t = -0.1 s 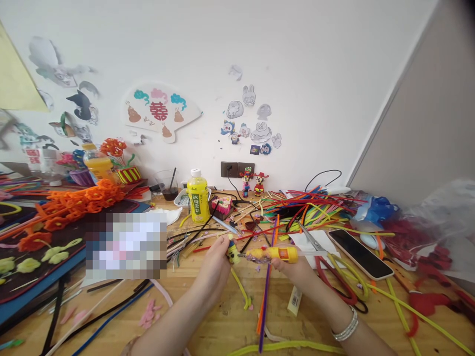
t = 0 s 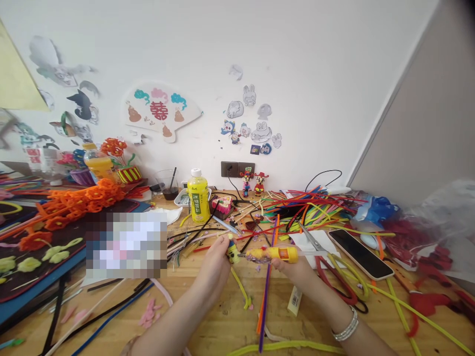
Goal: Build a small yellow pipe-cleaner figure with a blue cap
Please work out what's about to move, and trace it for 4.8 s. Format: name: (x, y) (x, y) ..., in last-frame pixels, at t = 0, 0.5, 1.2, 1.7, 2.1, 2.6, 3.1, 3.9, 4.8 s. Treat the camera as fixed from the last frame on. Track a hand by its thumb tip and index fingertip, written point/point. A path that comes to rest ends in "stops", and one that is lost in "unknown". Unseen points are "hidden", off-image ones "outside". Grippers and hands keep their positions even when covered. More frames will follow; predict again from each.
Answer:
yellow pipe-cleaner figure with blue cap: (232, 252) (231, 250) (240, 258) (252, 256) (246, 258) (248, 259) (249, 258) (253, 249) (256, 254)
yellow hot glue gun: (281, 254) (280, 255) (266, 256) (266, 269) stops
left hand: (213, 237)/(213, 241) (210, 236)/(208, 241) (223, 244)/(222, 251) (232, 257)/(232, 259) (221, 257)/(227, 241) (230, 254)/(228, 242) (232, 253)/(227, 248) (234, 263)/(229, 237) (233, 265)/(233, 241)
right hand: (247, 260)/(247, 258) (247, 261)/(247, 260) (249, 260)/(244, 251) (236, 260)/(238, 268) (234, 266)/(235, 274) (234, 264)/(236, 272) (234, 265)/(236, 271) (237, 259)/(239, 258) (244, 255)/(244, 262)

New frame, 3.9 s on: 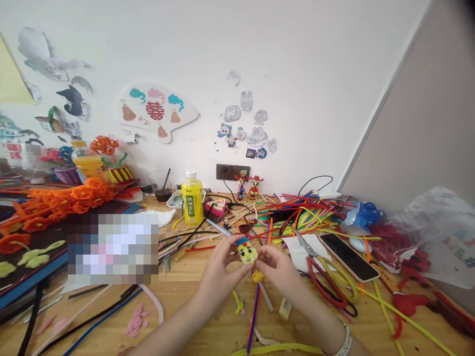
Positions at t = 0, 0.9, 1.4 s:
right hand: (231, 262)/(232, 261) (237, 258)/(237, 265) (238, 259)/(239, 268)

